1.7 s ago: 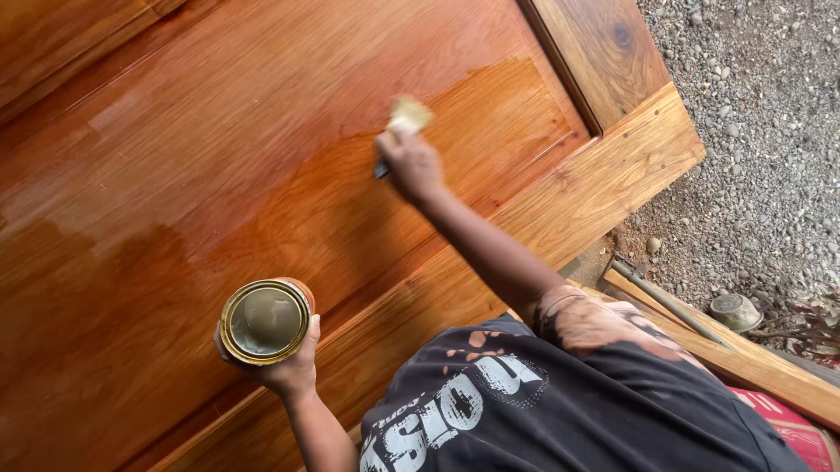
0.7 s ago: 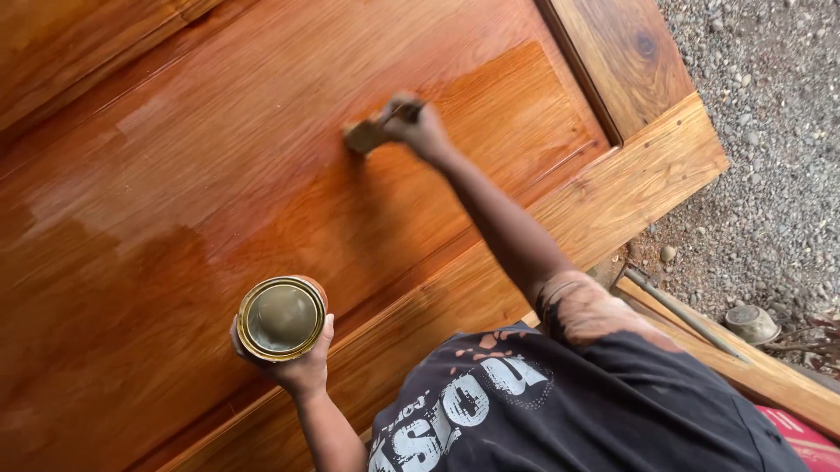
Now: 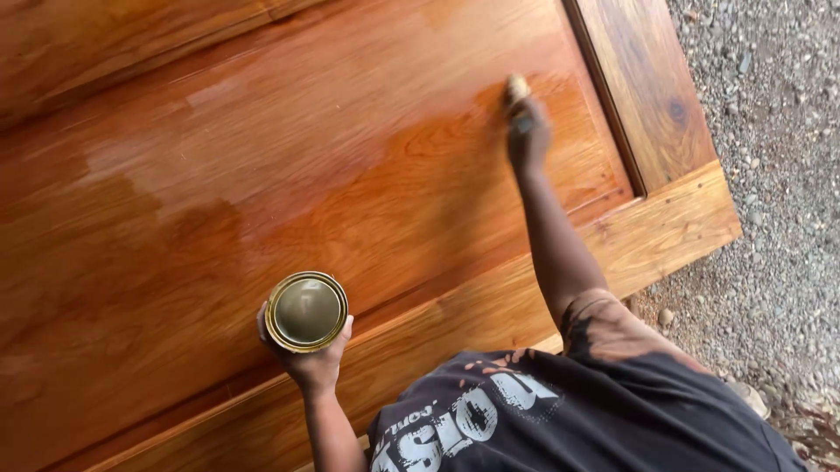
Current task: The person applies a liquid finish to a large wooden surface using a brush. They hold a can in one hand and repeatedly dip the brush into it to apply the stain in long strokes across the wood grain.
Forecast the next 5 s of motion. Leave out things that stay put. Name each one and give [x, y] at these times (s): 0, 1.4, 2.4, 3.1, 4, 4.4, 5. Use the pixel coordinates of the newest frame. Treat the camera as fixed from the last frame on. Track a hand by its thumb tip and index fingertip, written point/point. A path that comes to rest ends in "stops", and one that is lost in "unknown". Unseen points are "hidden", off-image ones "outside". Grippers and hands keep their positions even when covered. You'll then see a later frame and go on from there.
open metal can of wood finish: [306, 312] [391, 307] [382, 280] [386, 271] [395, 263] [386, 265] [387, 262]
paintbrush with yellow and black handle: [520, 108] [550, 98] [523, 66] [551, 77] [444, 95] [499, 62] [573, 37]
left hand: [348, 318]/[265, 309] [430, 305]/[356, 308] [418, 284]/[347, 280] [422, 276]/[352, 266] [432, 268]/[360, 257] [421, 271]/[351, 260] [422, 267]/[355, 253]
right hand: [521, 118]/[511, 111] [552, 94]/[564, 84] [523, 62]/[522, 74] [552, 83]/[546, 81] [445, 85]/[451, 79] [493, 74]/[483, 68] [573, 36]/[573, 29]

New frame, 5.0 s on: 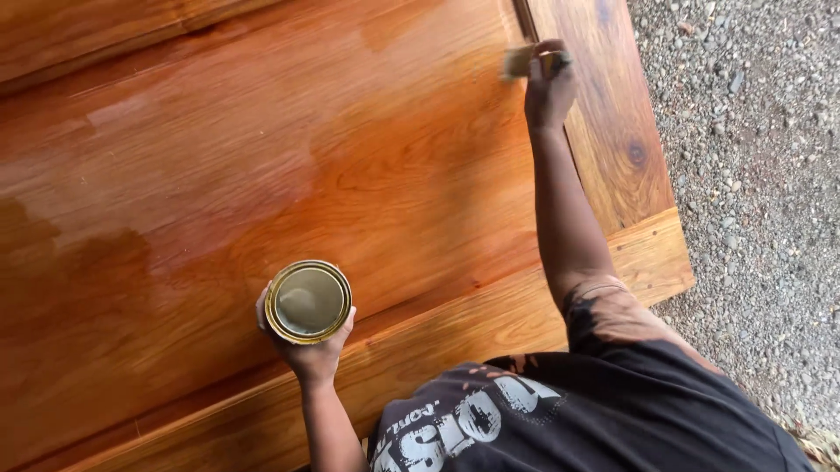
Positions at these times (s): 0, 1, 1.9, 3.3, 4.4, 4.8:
open metal can of wood finish: [308, 302] [311, 290] [395, 277] [379, 267] [387, 264] [381, 274]
paintbrush with yellow and black handle: [535, 62] [476, 72] [395, 291] [423, 245] [469, 204] [522, 127]
left hand: [350, 306]/[270, 294] [352, 297]/[274, 280] [423, 296]/[389, 270] [398, 295]/[343, 255] [408, 295]/[349, 249] [401, 301]/[343, 259]
right hand: [536, 60]/[535, 54] [474, 63]/[485, 59] [387, 312]/[389, 294] [413, 242]/[419, 235] [467, 201]/[475, 193] [518, 125]/[518, 126]

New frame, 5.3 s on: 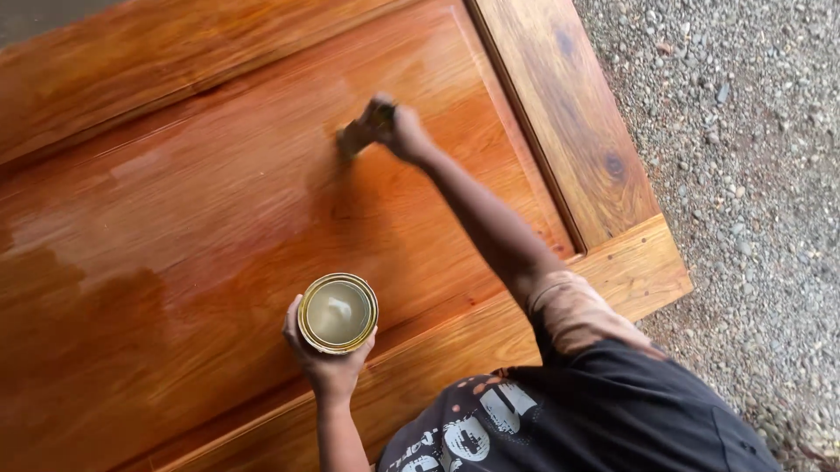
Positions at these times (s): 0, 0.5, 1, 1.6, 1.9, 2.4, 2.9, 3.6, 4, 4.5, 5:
open metal can of wood finish: [337, 313] [330, 310] [325, 310] [318, 312] [320, 313] [317, 310] [307, 307] [314, 306] [313, 304] [316, 305] [304, 315]
paintbrush with yellow and black handle: [366, 128] [475, 76] [475, 87] [443, 107] [453, 96] [430, 59] [467, 25] [495, 12] [490, 16] [523, 64] [406, 112]
left hand: [372, 327]/[296, 305] [365, 322]/[292, 300] [361, 320]/[288, 301] [355, 321]/[279, 302] [358, 320]/[281, 303] [354, 318]/[278, 299] [343, 317]/[269, 297] [351, 314]/[277, 294] [350, 314]/[276, 294] [355, 315]/[282, 293] [346, 323]/[266, 305]
right hand: [365, 131]/[365, 121] [471, 73]/[475, 73] [474, 81]/[476, 85] [449, 105]/[447, 111] [443, 91]/[444, 110] [429, 67]/[422, 66] [462, 21]/[465, 26] [492, 18]/[489, 18] [491, 11]/[500, 26] [525, 69]/[520, 62] [419, 96]/[415, 89]

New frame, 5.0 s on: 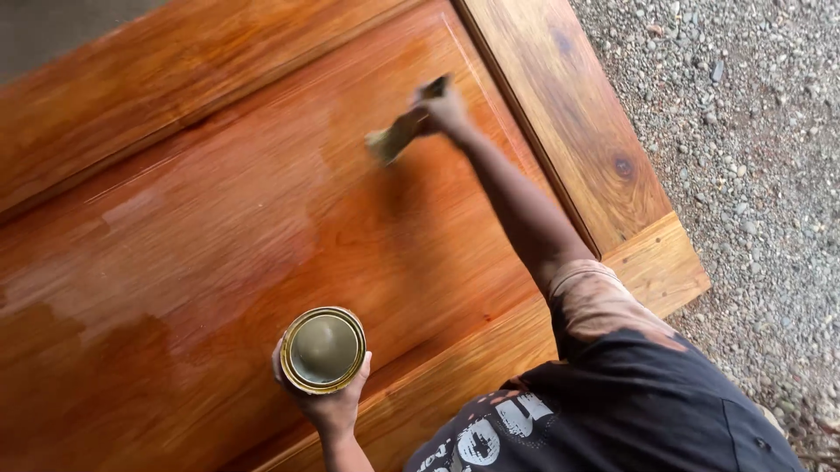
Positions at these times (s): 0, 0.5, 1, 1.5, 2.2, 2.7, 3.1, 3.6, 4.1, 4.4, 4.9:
open metal can of wood finish: [323, 350] [319, 359] [317, 367] [311, 411] [258, 424] [244, 414] [244, 414] [265, 401] [228, 437] outside outside
paintbrush with yellow and black handle: [407, 123] [320, 163] [342, 134] [392, 158] [283, 402] [236, 433] [254, 414] [296, 387] [308, 325] [253, 290] [386, 206]
left hand: [366, 353]/[283, 344] [360, 358]/[278, 359] [360, 366]/[276, 370] [350, 408]/[270, 421] [298, 427]/[216, 434] [281, 430]/[194, 418] [282, 429]/[192, 416] [303, 419]/[219, 400] [268, 437]/[181, 441] [229, 467]/outside [221, 467]/outside
right hand: [419, 107]/[414, 99] [317, 181]/[310, 172] [336, 157]/[338, 159] [393, 151]/[387, 146] [278, 408]/[275, 386] [224, 438]/[228, 423] [243, 413]/[258, 398] [288, 386]/[297, 372] [300, 317]/[316, 313] [257, 306]/[239, 299] [385, 200]/[389, 202]

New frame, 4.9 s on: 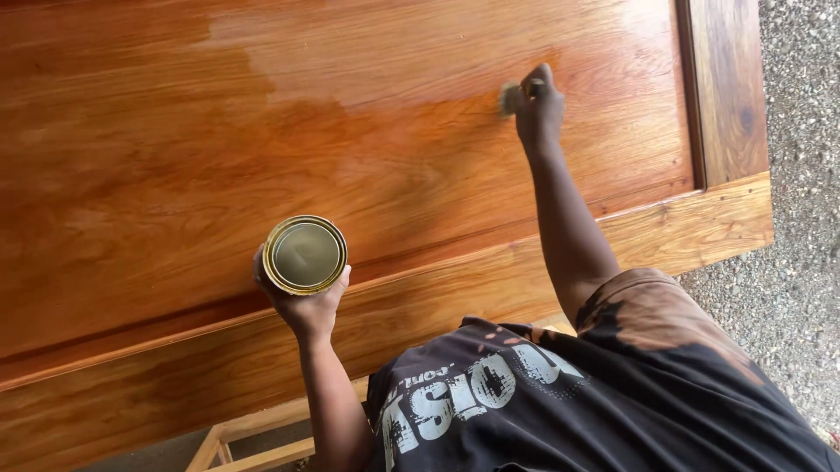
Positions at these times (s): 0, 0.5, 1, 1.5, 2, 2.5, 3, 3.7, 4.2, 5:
open metal can of wood finish: [304, 254] [307, 256] [311, 256] [293, 266] [305, 250] [353, 216] [368, 211] [365, 216] [363, 216] [317, 238]
paintbrush with yellow and black handle: [521, 94] [399, 154] [411, 168] [387, 139] [494, 123] [365, 218] [407, 191] [438, 175] [447, 178] [487, 89]
left hand: [339, 267]/[264, 247] [340, 267]/[276, 244] [346, 270]/[272, 247] [331, 276]/[254, 259] [342, 264]/[267, 240] [378, 241]/[329, 203] [389, 237]/[337, 194] [389, 240]/[335, 198] [387, 237]/[329, 198] [356, 251]/[279, 228]
right hand: [521, 88]/[527, 89] [412, 130]/[409, 137] [400, 175]/[399, 165] [379, 148]/[376, 133] [484, 125]/[484, 123] [362, 233]/[359, 217] [401, 186]/[409, 180] [440, 172]/[447, 162] [446, 174]/[453, 164] [483, 80]/[498, 79]

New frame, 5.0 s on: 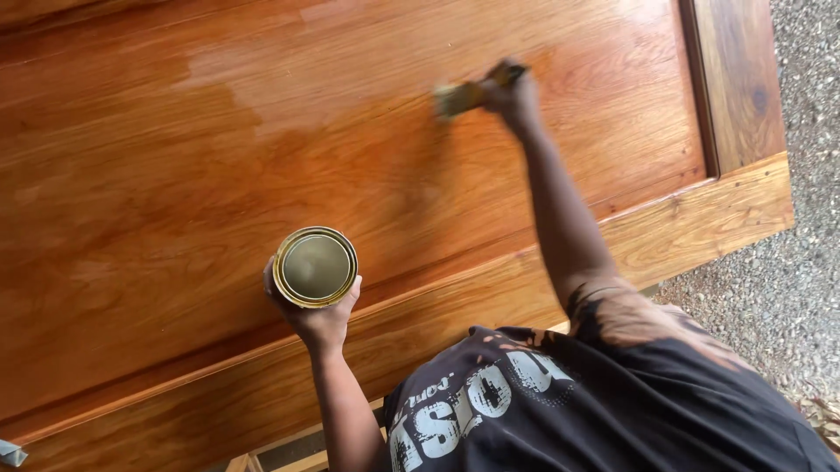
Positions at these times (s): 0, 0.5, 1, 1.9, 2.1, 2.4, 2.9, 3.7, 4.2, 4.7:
paintbrush with yellow and black handle: [478, 90] [346, 116] [518, 53] [512, 50] [424, 76] [325, 115] [377, 83] [269, 137] [510, 24] [438, 60]
right hand: [472, 82]/[488, 79] [342, 131]/[342, 121] [508, 60]/[503, 48] [517, 40]/[522, 38] [425, 70]/[433, 70] [325, 109]/[328, 100] [358, 88]/[357, 90] [268, 144]/[265, 131] [511, 21]/[513, 16] [444, 52]/[450, 45]

